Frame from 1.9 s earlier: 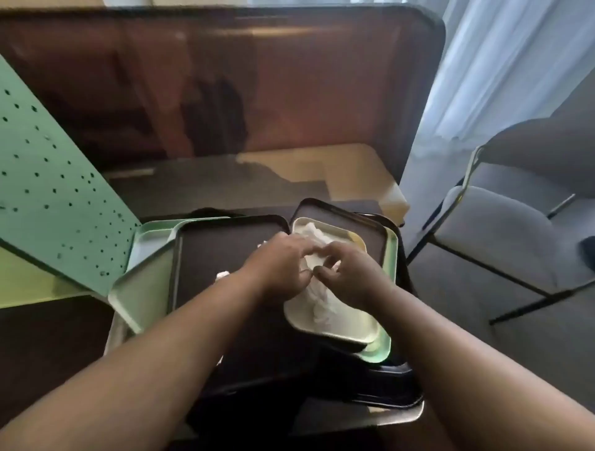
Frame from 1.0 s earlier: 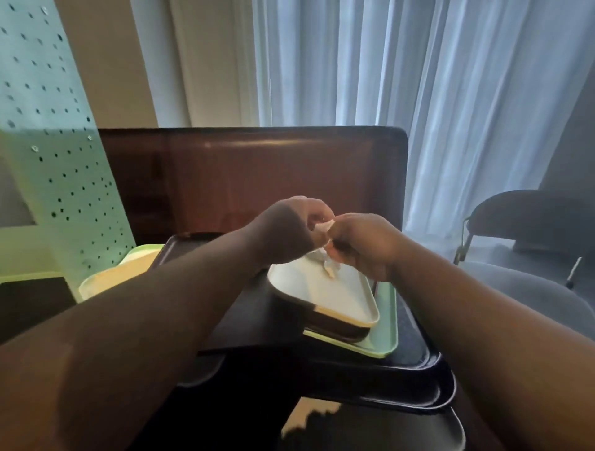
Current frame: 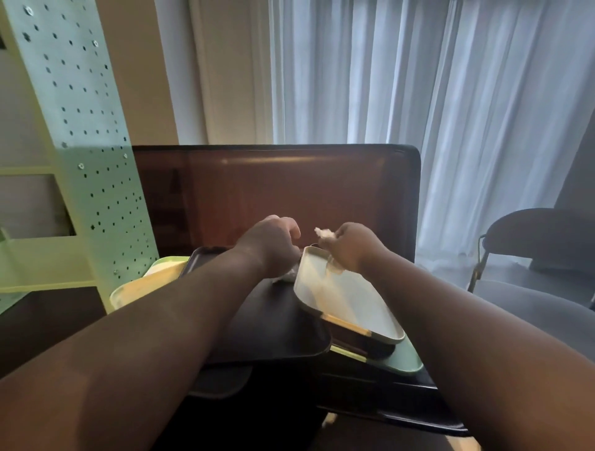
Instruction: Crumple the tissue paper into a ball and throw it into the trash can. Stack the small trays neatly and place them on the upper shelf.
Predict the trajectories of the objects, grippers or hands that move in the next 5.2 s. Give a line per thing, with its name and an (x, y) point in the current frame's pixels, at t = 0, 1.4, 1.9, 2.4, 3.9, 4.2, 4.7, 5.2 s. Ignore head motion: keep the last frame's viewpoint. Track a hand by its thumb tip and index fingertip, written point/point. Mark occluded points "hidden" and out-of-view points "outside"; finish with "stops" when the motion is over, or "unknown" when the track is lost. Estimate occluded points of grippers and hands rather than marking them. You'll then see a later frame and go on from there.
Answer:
white tissue paper: (326, 242) (268, 232) hidden hidden outside outside outside hidden
left hand: (293, 249)/(299, 240) (241, 227)/(248, 231) unknown
right hand: (322, 238)/(332, 244) (267, 228)/(266, 239) unknown

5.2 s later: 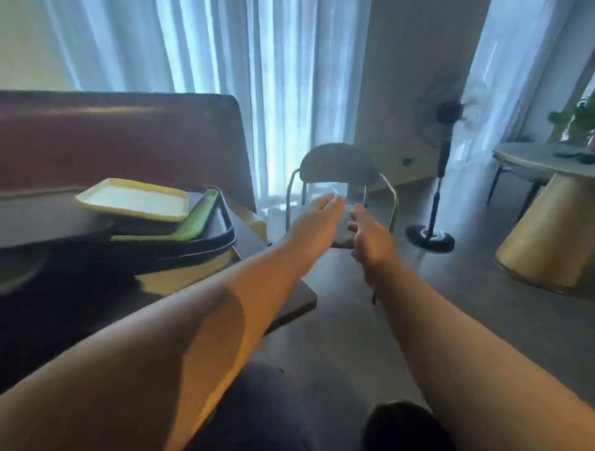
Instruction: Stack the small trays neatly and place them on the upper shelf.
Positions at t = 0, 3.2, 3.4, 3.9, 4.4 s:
small cream tray: (135, 199) outside outside outside outside
small cream tray: hidden outside outside outside (19, 245)
left hand: (341, 195)/(351, 201) outside outside outside outside
right hand: (355, 206)/(341, 216) outside outside outside (9, 172)/(2, 179)

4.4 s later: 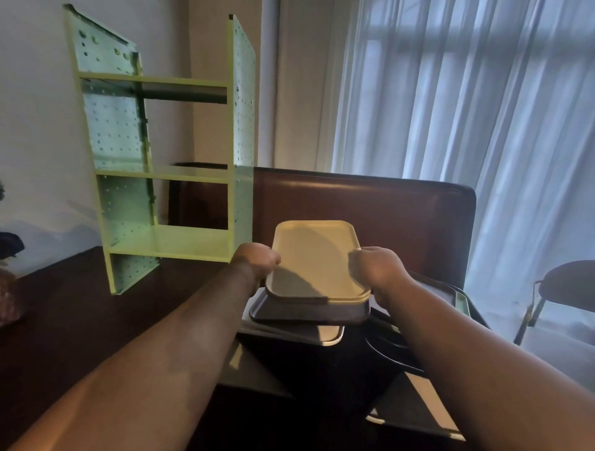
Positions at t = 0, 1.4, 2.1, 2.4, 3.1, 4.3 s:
small cream tray: (316, 259) (341, 265) (422, 293) (419, 299) (428, 306) (389, 271)
small cream tray: (316, 299) (342, 304) (416, 320) (413, 326) (422, 336) (385, 296)
dark brown tray: (311, 310) (344, 266) (418, 288) (418, 293) (425, 301) (397, 276)
dark brown tray: (432, 294) (432, 294) (432, 294) (432, 294) (473, 302) (434, 300)
small light green tray: (461, 303) (461, 303) (461, 303) (461, 303) (461, 314) (444, 309)
left hand: (277, 261)/(280, 264) (304, 261)/(297, 250) (367, 268)/(381, 267) (363, 275)/(380, 276) (378, 288)/(377, 290) (345, 252)/(333, 261)
right hand: (354, 259)/(348, 263) (385, 270)/(381, 265) (465, 311)/(463, 309) (459, 313)/(458, 312) (471, 318)/(468, 321) (433, 289)/(432, 286)

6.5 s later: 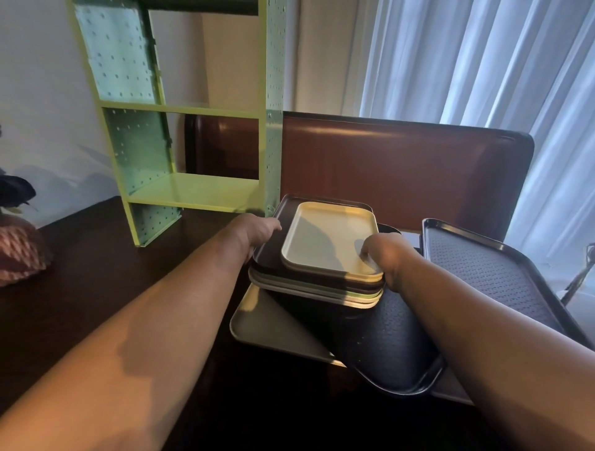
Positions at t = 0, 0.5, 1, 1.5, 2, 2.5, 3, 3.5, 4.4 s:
small cream tray: (331, 239) (335, 237) (360, 221) (364, 256) (388, 276) (390, 278) (392, 273) (449, 150) outside
small cream tray: (327, 272) (332, 269) (358, 282) hidden hidden hidden hidden hidden outside
dark brown tray: (314, 243) (322, 241) (344, 221) (356, 231) (375, 244) (382, 245) (384, 239) (438, 143) outside
dark brown tray: (312, 279) (319, 277) (340, 289) hidden hidden hidden hidden hidden outside
small light green tray: (314, 289) (319, 286) (340, 295) hidden hidden hidden hidden hidden outside
white tray: (314, 296) (325, 295) (367, 315) hidden hidden hidden hidden hidden hidden
white tray: (314, 301) (326, 301) (368, 321) hidden hidden hidden hidden hidden hidden
left hand: (281, 228)/(274, 240) (290, 227)/(278, 240) (333, 218)/(306, 234) (308, 273)/(297, 242) (338, 281)/(305, 242) (327, 281)/(307, 249) (331, 267)/(310, 260) (407, 117)/(362, 141) outside
right hand: (370, 251)/(369, 251) (371, 255)/(370, 253) (397, 237)/(394, 219) (412, 235)/(410, 231) (459, 254)/(439, 234) (457, 265)/(456, 251) (453, 259)/(462, 245) (495, 115)/(480, 149) outside

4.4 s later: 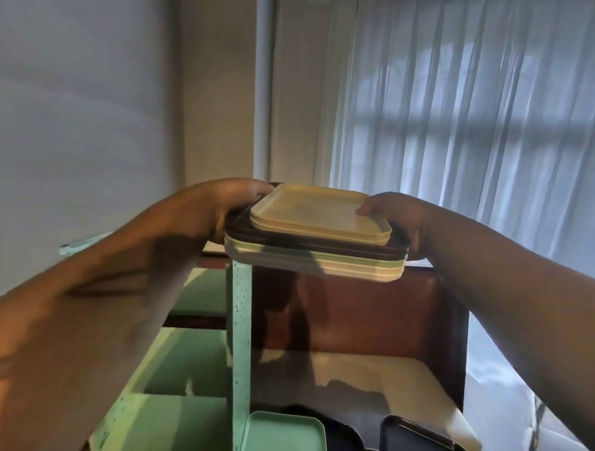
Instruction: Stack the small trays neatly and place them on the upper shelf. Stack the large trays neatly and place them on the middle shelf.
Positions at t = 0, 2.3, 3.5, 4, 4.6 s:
small cream tray: (321, 210) (169, 259) hidden hidden hidden
dark brown tray: (314, 221) (171, 272) hidden hidden hidden
large black tray: (418, 437) (418, 437) outside outside outside
left hand: (284, 202)/(283, 220) (185, 198)/(193, 180) outside outside outside
right hand: (361, 216)/(356, 223) (230, 202)/(234, 187) outside outside outside

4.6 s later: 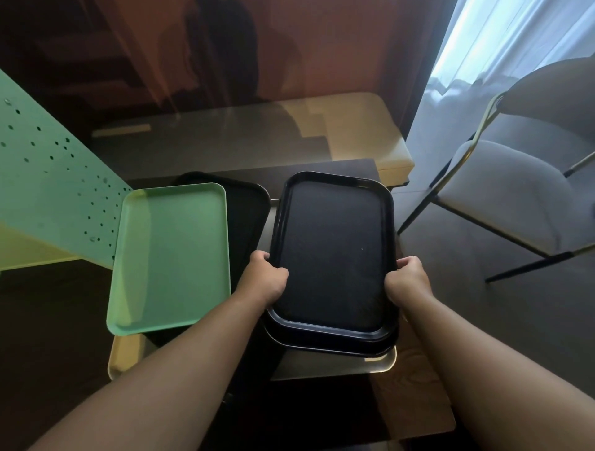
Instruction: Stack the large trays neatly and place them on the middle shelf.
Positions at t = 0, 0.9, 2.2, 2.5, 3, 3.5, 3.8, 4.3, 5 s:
large black tray: (333, 256) (322, 265) (258, 249) (250, 256) (251, 259) (244, 255) (244, 254) (240, 252) (278, 251)
large black tray: (330, 344) (320, 349) (235, 357) (227, 363) (233, 363) (224, 355) (225, 353) (221, 351) (254, 351)
large green tray: (171, 258) (171, 258) (171, 258) (171, 258) (145, 254) (140, 247) (139, 253) (141, 241) (168, 240)
large black tray: (244, 223) (244, 223) (244, 223) (244, 223) (244, 223) (244, 223) (244, 223) (244, 379) (225, 359)
left hand: (280, 271)/(267, 253) (255, 277)/(253, 269) (117, 299)/(100, 289) (119, 299)/(112, 285) (115, 290)/(115, 275) (134, 297)/(145, 274) (111, 299)/(117, 280) (131, 299)/(123, 267) (134, 255)/(140, 259)
right hand: (391, 280)/(397, 264) (375, 270)/(378, 268) (304, 256)/(308, 267) (293, 261)/(298, 271) (294, 259)/(302, 271) (286, 255)/(291, 266) (284, 256)/(292, 265) (285, 276)/(288, 262) (321, 274)/(322, 264)

